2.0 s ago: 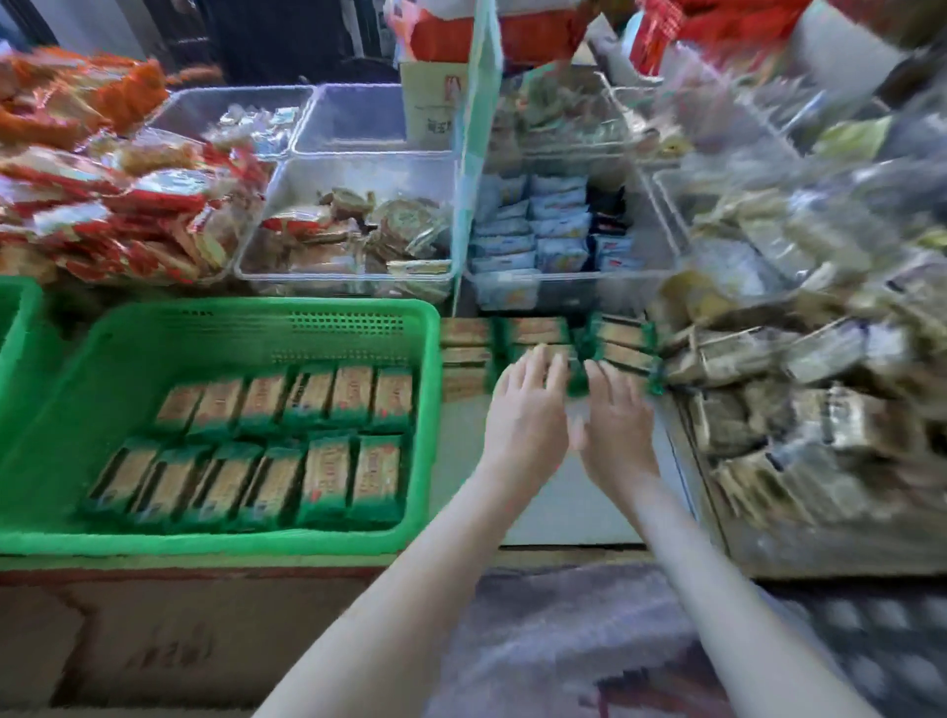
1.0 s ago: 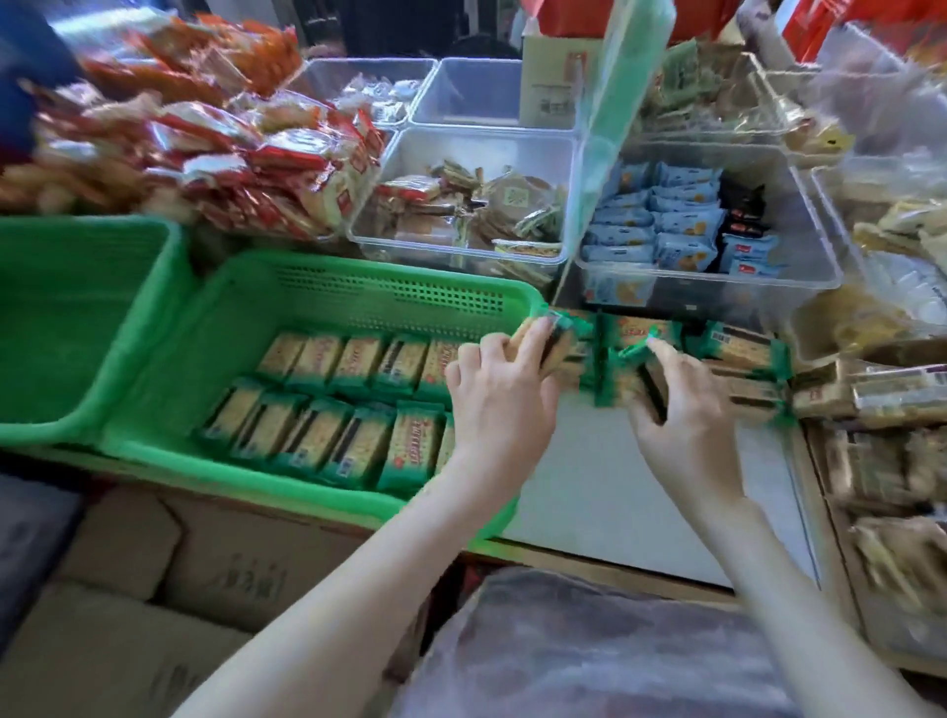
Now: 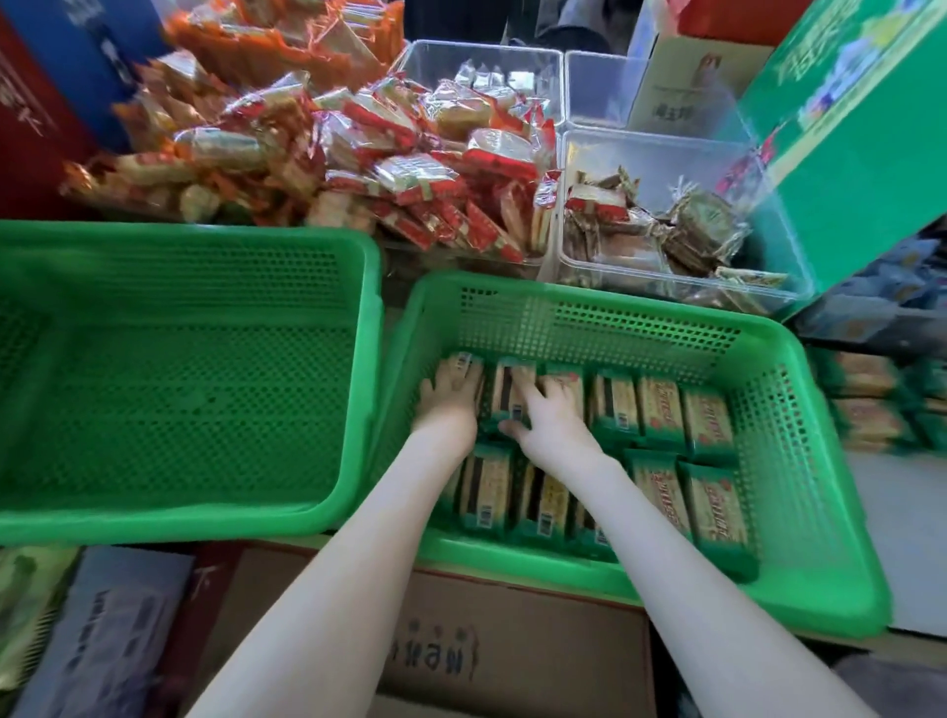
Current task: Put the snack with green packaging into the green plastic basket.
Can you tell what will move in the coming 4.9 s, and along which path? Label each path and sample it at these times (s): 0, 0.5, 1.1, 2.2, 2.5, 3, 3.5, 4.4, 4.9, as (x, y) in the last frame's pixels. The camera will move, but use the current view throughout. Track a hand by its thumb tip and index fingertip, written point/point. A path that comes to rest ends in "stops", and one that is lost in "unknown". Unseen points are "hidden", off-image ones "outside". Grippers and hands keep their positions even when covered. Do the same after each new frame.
green cracker packet: hidden (933, 426) (850, 418) (458, 448) (441, 456) (426, 456) (426, 456) (426, 456) hidden
green cracker packet: hidden outside outside (616, 478) (502, 477) stops
green cracker packet: hidden hidden hidden (871, 441) (871, 441) (871, 441) (871, 441) (933, 484) (434, 485)
green cracker packet: hidden hidden hidden outside outside outside outside outside (567, 477)
left hand: (445, 418)/(471, 355) (783, 446)/(767, 389) (840, 472)/(839, 427) (473, 464)/(430, 406) (425, 483)/(461, 417) (535, 445)/(522, 373) (904, 524)/(885, 473) outside (443, 549)/(434, 469)
right hand: (500, 416)/(516, 362) (818, 461)/(831, 410) outside (589, 457)/(624, 417) (494, 484)/(508, 406) (577, 468)/(581, 403) (929, 496)/outside outside (539, 485)/(585, 425)

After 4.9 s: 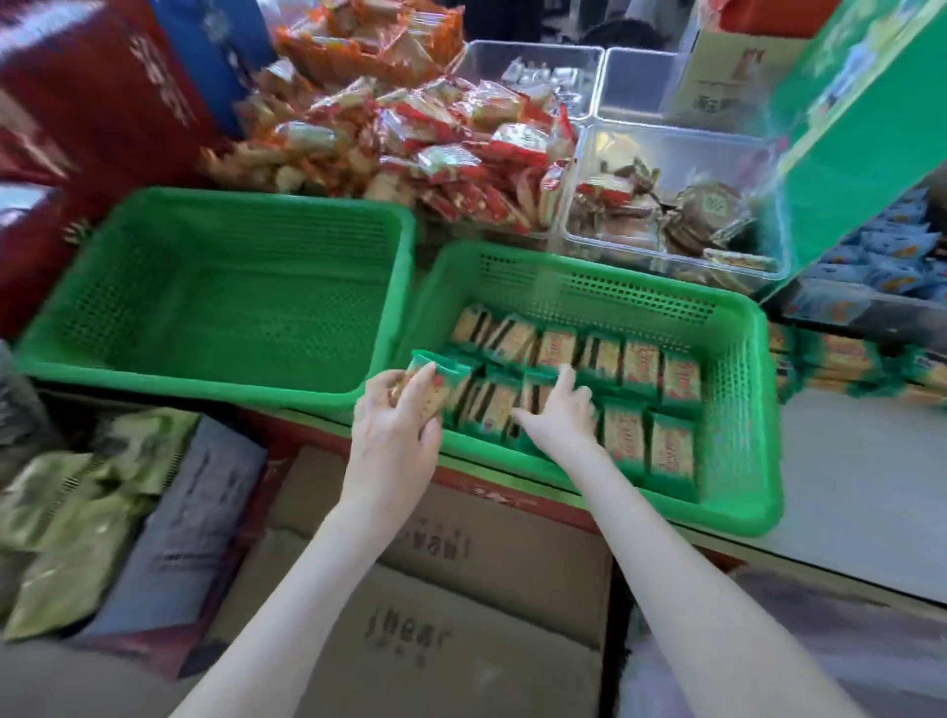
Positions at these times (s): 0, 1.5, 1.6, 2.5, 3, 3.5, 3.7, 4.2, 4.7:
green cracker packet: (539, 403) (586, 428) stops
green cracker packet: (795, 362) (795, 362) (792, 359) (874, 354) (522, 341) (651, 384) (669, 446) (676, 451) (676, 451)
green cracker packet: (941, 372) (941, 372) (940, 371) (899, 383) (627, 430) (630, 432) stops
green cracker packet: hidden hidden hidden hidden hidden hidden hidden (778, 369) (782, 407)
green cracker packet: hidden (839, 354) (839, 354) (839, 354) (839, 354) (839, 354) (839, 354) (839, 354) (852, 369)
left hand: (428, 423)/(426, 368) (785, 401)/(787, 355) (774, 393)/(769, 360) (861, 389)/(820, 336) (549, 358)/(506, 327) (660, 421)/(617, 355) (657, 425)/(631, 356) (847, 423)/(828, 379) (764, 418)/(747, 412)
right hand: (515, 405)/(561, 368) (931, 417)/outside (928, 407)/(946, 357) (876, 376)/(908, 324) (603, 420)/(638, 394) (656, 374)/(652, 345) (687, 438)/(666, 400) (880, 425)/(892, 375) (870, 394)/(868, 356)

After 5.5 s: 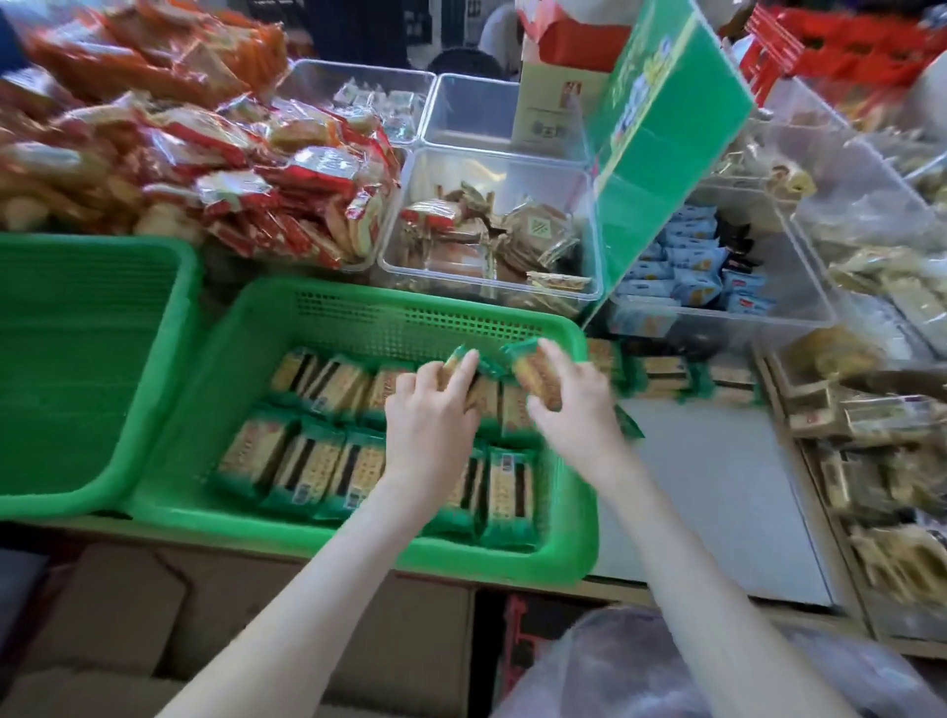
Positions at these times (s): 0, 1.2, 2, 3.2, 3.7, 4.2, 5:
green cracker packet: (462, 376) (484, 393) stops
green cracker packet: hidden (675, 452) (685, 417) (384, 382) (384, 382) (384, 382) hidden
green cracker packet: hidden (693, 455) (736, 416) hidden (446, 390) (446, 390) hidden
green cracker packet: (663, 372) (663, 372) (663, 372) (663, 372) (654, 369) (675, 399) (293, 354)
green cracker packet: (731, 383) (731, 383) (731, 383) (731, 383) (719, 383) (714, 427) (372, 363)
left hand: (469, 414)/(465, 357) (650, 455)/(668, 412) (686, 466)/(693, 404) (472, 387)/(466, 336) (653, 398)/(676, 357) (660, 434)/(687, 394) (290, 374)/(291, 330)
right hand: (529, 392)/(543, 335) (689, 463)/(692, 429) (740, 444)/(755, 400) (520, 381)/(522, 339) (705, 406)/(710, 364) (725, 440)/(721, 393) (352, 352)/(408, 328)

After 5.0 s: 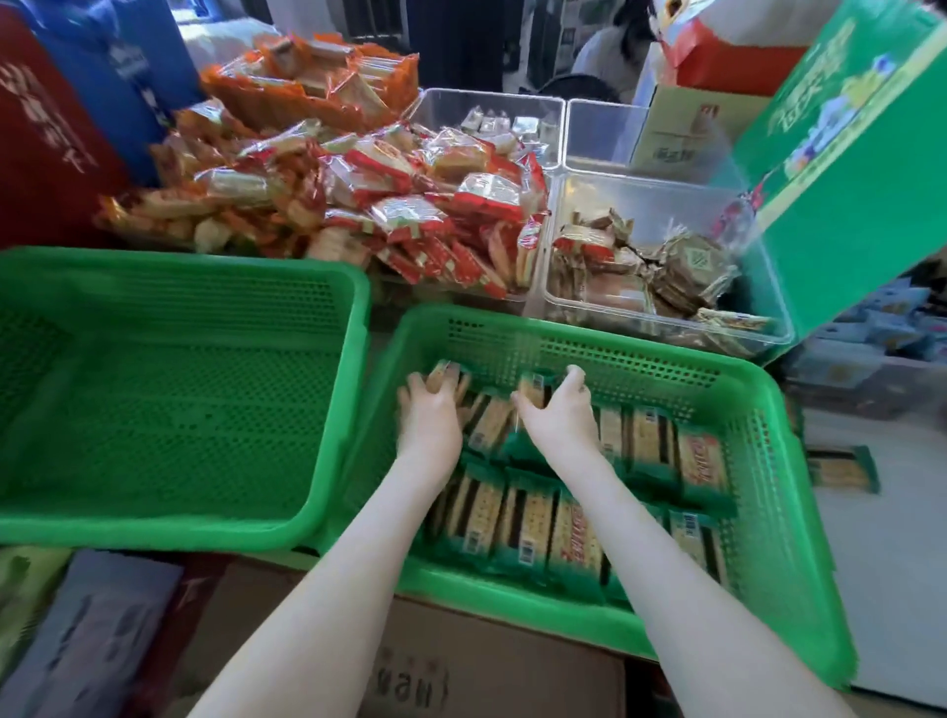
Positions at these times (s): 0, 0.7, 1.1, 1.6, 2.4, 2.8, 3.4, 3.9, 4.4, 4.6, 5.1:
green cracker packet: (777, 405) (777, 405) (777, 405) (787, 433) (493, 398) (449, 394) (439, 402) stops
green cracker packet: (839, 471) (841, 467) (842, 466) (880, 476) (651, 432) (576, 413) (561, 418) stops
green cracker packet: hidden hidden hidden hidden hidden hidden hidden (786, 439) (878, 477) (861, 474) (879, 496)
green cracker packet: hidden hidden hidden hidden hidden hidden hidden (790, 431) (907, 485) (908, 487) outside
left hand: (447, 406)/(447, 359) (747, 453)/(729, 387) (819, 456)/(816, 403) (793, 459)/(773, 444) (541, 403)/(492, 373) (468, 392)/(444, 350) (645, 430)/(636, 369) (814, 489)/(808, 435) (884, 532)/(892, 501) (851, 526)/(861, 481) (896, 549)/(890, 506)
right hand: (519, 388)/(571, 364) (824, 460)/(817, 421) (844, 490)/(839, 441) (885, 538)/(868, 477) (638, 451)/(668, 396) (548, 415)/(583, 389) (691, 442)/(699, 403) (925, 563)/outside (914, 485)/(904, 453) (901, 497)/(902, 460) outside

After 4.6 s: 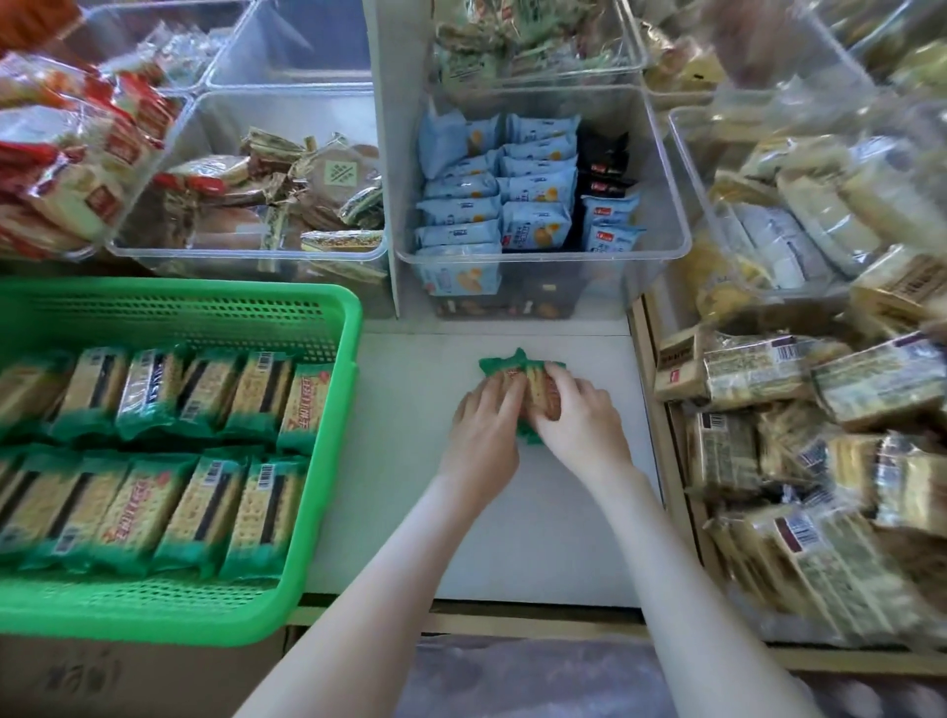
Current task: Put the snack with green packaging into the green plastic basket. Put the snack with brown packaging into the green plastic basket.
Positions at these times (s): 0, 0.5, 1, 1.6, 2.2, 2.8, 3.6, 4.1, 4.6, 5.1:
green cracker packet: (505, 383) (508, 404) (112, 442) outside outside outside hidden hidden hidden hidden
green cracker packet: (543, 389) (613, 441) (297, 478) outside outside outside hidden hidden hidden hidden
brown cracker packet: hidden hidden hidden hidden hidden hidden (848, 571) (832, 645) outside outside
brown cracker packet: hidden hidden hidden hidden hidden hidden (938, 502) (943, 526) outside outside
left hand: (492, 439)/(512, 390) (521, 455)/(526, 412) (139, 503)/(134, 403) outside outside outside (820, 610)/(925, 556) (786, 677)/(853, 619) outside outside
right hand: (533, 401)/(548, 361) (602, 469)/(630, 414) (269, 491)/(327, 409) outside/(22, 439) outside outside outside outside/(937, 532) outside outside

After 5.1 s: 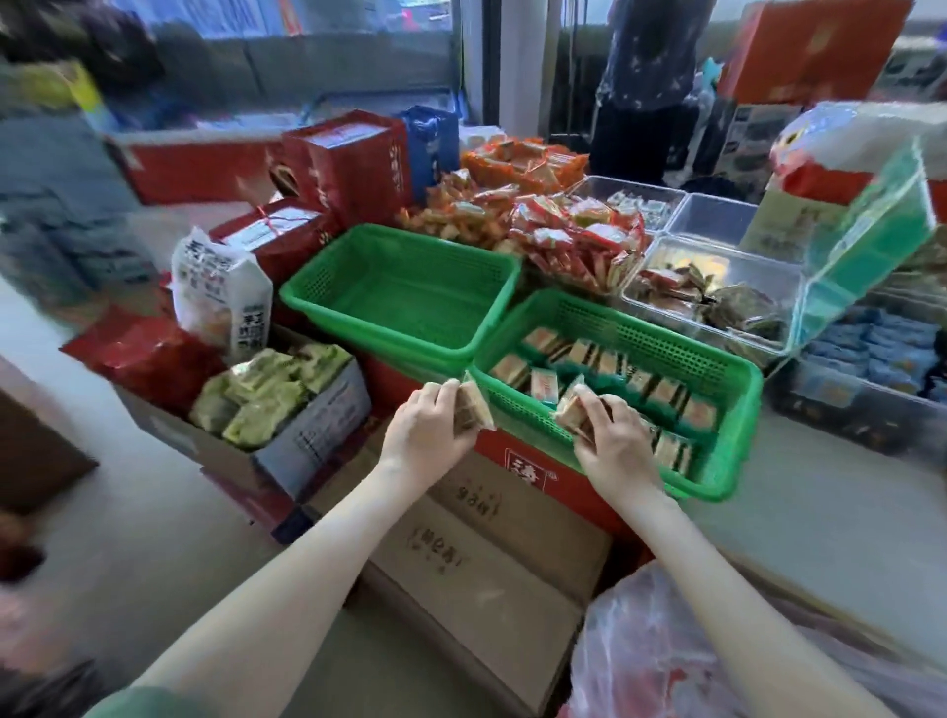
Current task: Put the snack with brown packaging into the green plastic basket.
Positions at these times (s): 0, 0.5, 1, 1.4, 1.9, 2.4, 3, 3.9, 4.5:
brown cracker packet: (471, 407) (369, 293) (406, 319) (443, 330) hidden hidden hidden hidden hidden
brown cracker packet: (577, 410) (439, 302) (447, 338) (444, 338) hidden hidden hidden hidden hidden
brown cracker packet: hidden hidden hidden hidden hidden hidden outside outside (462, 352)
brown cracker packet: hidden hidden hidden hidden hidden hidden outside outside (560, 384)
left hand: (470, 443)/(448, 400) (379, 298)/(351, 288) (416, 314)/(396, 309) (452, 323)/(433, 322) (474, 318)/(467, 309) (836, 570)/(838, 532) outside (945, 697)/outside (466, 376)/(470, 327)
right hand: (581, 453)/(579, 396) (433, 322)/(455, 284) (446, 347)/(466, 329) (461, 335)/(472, 318) (488, 341)/(509, 323) (854, 616)/(896, 581) outside outside (544, 410)/(564, 352)

